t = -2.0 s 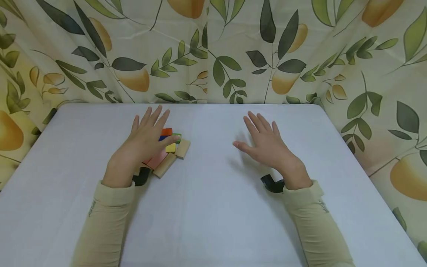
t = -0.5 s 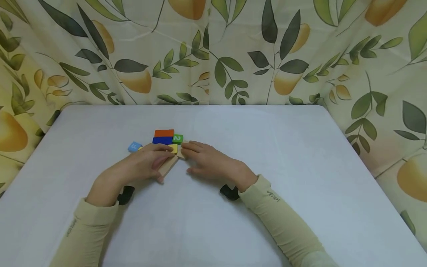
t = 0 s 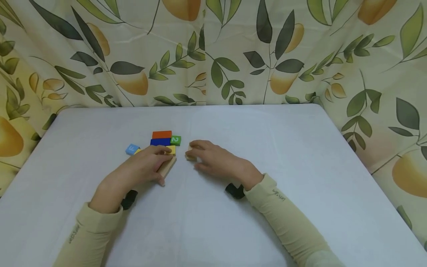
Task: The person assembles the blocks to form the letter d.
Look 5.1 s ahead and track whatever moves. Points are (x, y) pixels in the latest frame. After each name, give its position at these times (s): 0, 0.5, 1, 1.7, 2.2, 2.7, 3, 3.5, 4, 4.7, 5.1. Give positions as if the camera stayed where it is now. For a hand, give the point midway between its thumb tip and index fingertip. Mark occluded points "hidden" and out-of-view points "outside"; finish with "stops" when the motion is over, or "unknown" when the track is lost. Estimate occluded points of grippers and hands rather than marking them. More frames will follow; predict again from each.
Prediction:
plain wooden block: (191, 154) (204, 155) (221, 156) (231, 158) (234, 159) (240, 155) (241, 160) (240, 164) (238, 165) (234, 166) (233, 168)
plain wooden block: (167, 167) (174, 168) (177, 169) (192, 162) (202, 156) (202, 155) (209, 153) (220, 150) (225, 147) (230, 148) (231, 148)
left hand: (177, 170) (181, 171) (185, 173) (201, 166) (212, 160) (210, 156) (217, 154) (227, 150) (231, 147) (235, 150) (235, 147)
right hand: (199, 160) (213, 160) (227, 156) (238, 159) (241, 159) (248, 155) (250, 160) (248, 165) (245, 168) (242, 166) (241, 167)

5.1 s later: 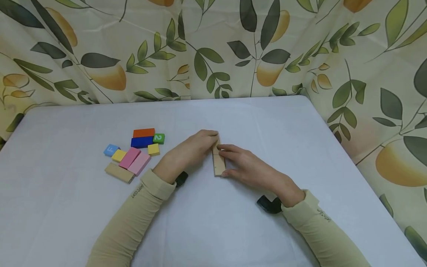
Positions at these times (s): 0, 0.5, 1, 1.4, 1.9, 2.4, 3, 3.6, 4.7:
orange block: (143, 133) (143, 133) (143, 133) (143, 133) (143, 133) (143, 133) (143, 133) (143, 134) (158, 133)
left hand: (221, 144) (219, 144) (218, 143) (214, 138) (186, 127) (169, 123) (159, 127) (155, 130) (169, 134)

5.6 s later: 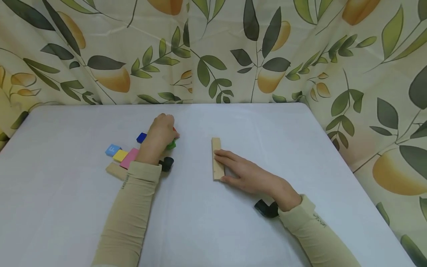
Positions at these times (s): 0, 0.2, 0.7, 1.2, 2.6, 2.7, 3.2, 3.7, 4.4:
plain wooden block: (219, 170) (219, 170) (219, 170) (219, 170) (218, 176) (218, 178) stops
plain wooden block: (216, 148) (216, 148) (216, 148) (216, 148) (215, 154) stops
orange block: (177, 130) (180, 129) (197, 131) (208, 131) (212, 136) stops
left hand: (183, 133) (191, 131) (207, 131) (217, 130) (222, 138) (222, 138) (223, 141) (208, 135) (171, 127)

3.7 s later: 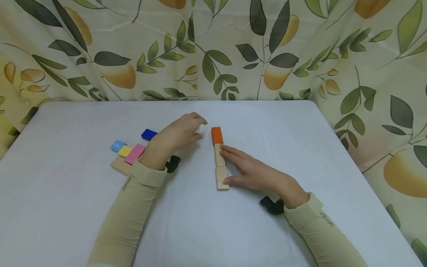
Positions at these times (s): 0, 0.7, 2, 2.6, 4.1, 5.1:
dark blue block: (149, 134) (149, 134) (158, 132) (166, 129) (199, 126) (214, 121)
left hand: (212, 132) (175, 124) (168, 131) (176, 129) (207, 125) (222, 120)

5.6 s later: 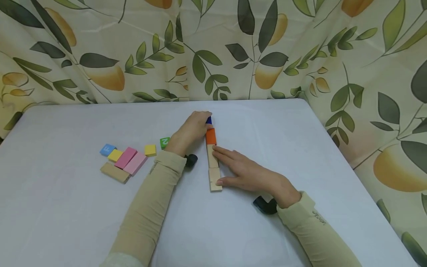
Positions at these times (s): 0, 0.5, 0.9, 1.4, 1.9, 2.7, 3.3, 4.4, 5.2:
green number 2 block: (165, 142) (165, 142) (165, 142) (165, 142) (165, 142) (171, 145) (177, 145) (198, 145) (203, 142)
left hand: (220, 121) (223, 122) (223, 125) (200, 136) (179, 142) (178, 145) (186, 147) (206, 146) (209, 143)

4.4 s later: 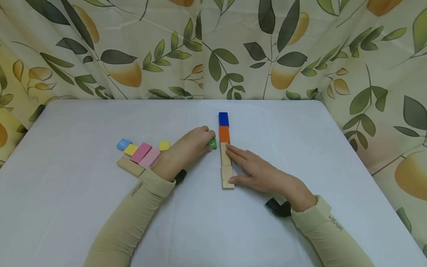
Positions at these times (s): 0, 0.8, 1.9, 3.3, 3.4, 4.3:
small yellow square block: (164, 146) (164, 146) (164, 146) (176, 141) (178, 140) (187, 139)
left hand: (220, 145) (223, 142) (183, 138) (186, 142) (188, 141) (197, 142)

